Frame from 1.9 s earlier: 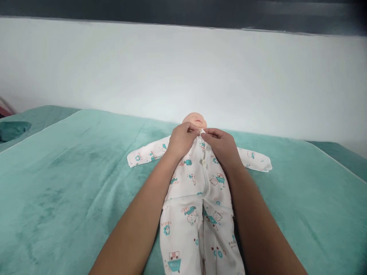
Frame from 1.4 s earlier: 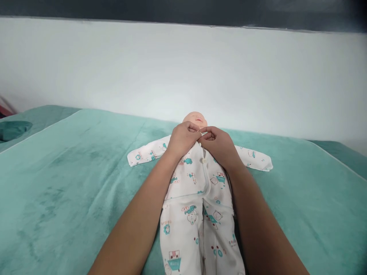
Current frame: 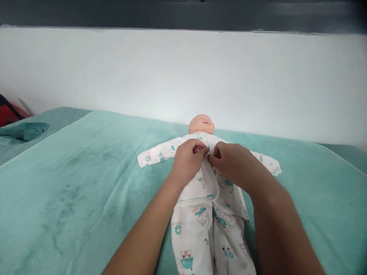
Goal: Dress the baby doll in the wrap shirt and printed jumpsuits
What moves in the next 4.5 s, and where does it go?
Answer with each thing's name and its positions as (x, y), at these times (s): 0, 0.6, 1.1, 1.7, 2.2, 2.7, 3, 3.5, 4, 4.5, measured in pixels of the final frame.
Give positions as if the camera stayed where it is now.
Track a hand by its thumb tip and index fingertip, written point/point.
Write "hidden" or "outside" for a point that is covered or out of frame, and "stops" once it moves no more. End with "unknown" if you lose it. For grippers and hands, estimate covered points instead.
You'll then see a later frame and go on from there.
left hand: (206, 149)/(207, 152) (206, 145)/(208, 147) (208, 146)/(208, 148) (211, 148)/(207, 149) (205, 152)/(206, 147) (203, 151)/(201, 144) (203, 152)/(197, 143) (203, 151)/(196, 144) (204, 148)/(203, 146) (206, 147)/(204, 145)
right hand: (215, 159)/(223, 163) (210, 144)/(213, 148) (209, 143)/(213, 150) (204, 156)/(210, 148) (205, 158)/(210, 148) (205, 156)/(210, 148) (204, 157)/(211, 149) (204, 157)/(210, 150) (204, 157)/(210, 149) (205, 149)/(210, 148)

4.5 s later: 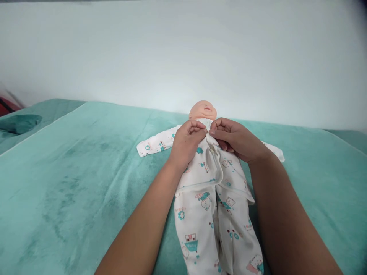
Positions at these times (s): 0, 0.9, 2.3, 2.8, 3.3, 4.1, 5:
left hand: (208, 131)/(206, 130) (214, 155)/(215, 157) (222, 151)/(219, 154) (221, 152)/(219, 154) (223, 156)/(219, 157) (215, 157)/(220, 152) (217, 151)/(221, 149)
right hand: (208, 133)/(213, 133) (216, 159)/(220, 165) (225, 150)/(226, 158) (224, 156)/(224, 154) (215, 160)/(224, 155) (215, 161)/(225, 155) (225, 153)/(226, 151)

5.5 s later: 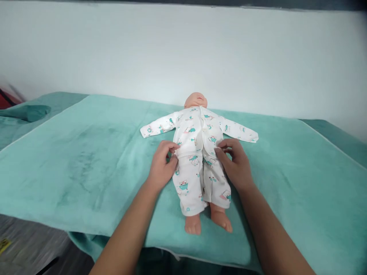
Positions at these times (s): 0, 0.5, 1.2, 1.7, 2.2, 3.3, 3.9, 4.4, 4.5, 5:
white printed baby pants: (201, 180) (201, 180) (200, 183) (199, 186) (202, 179) (208, 182) stops
left hand: (175, 157)/(182, 150) (172, 179)/(175, 173) (184, 221)/(179, 192) (177, 224)/(178, 208) (212, 235)/(220, 216) (233, 230)/(230, 233) (214, 235)/(218, 224) (199, 233)/(205, 233) (195, 231)/(200, 232) (193, 236)/(203, 235)
right hand: (218, 150)/(220, 147) (232, 190)/(231, 186) (199, 226)/(197, 231) (204, 244)/(190, 242) (225, 212)/(222, 202) (237, 232)/(241, 226) (236, 232)/(243, 241) (234, 230)/(241, 233) (233, 231)/(241, 233) (235, 235)/(242, 240)

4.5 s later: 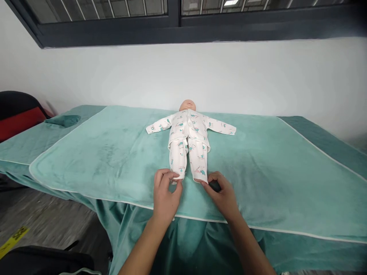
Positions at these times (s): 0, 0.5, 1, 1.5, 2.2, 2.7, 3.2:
left hand: (177, 180)/(179, 178) (176, 183)/(181, 181) (180, 186)/(193, 177) (169, 150)/(170, 139) (168, 150)/(170, 149) stops
right hand: (203, 183)/(208, 185) (203, 184)/(208, 188) (216, 151)/(215, 151) (204, 150)/(203, 150) (193, 140)/(191, 140) (192, 138)/(194, 144) (189, 131)/(187, 126)

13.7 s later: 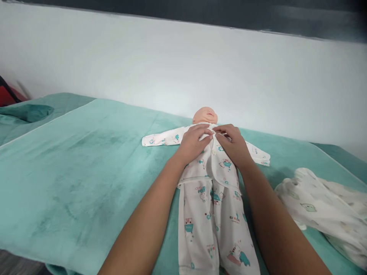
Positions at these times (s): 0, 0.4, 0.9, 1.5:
left hand: (211, 137)/(214, 138) (213, 139)/(213, 139) (215, 139)/(212, 140) (213, 147)/(217, 146)
right hand: (218, 136)/(213, 132) (219, 133)/(219, 136) (218, 133)/(219, 137) (215, 139)/(220, 148)

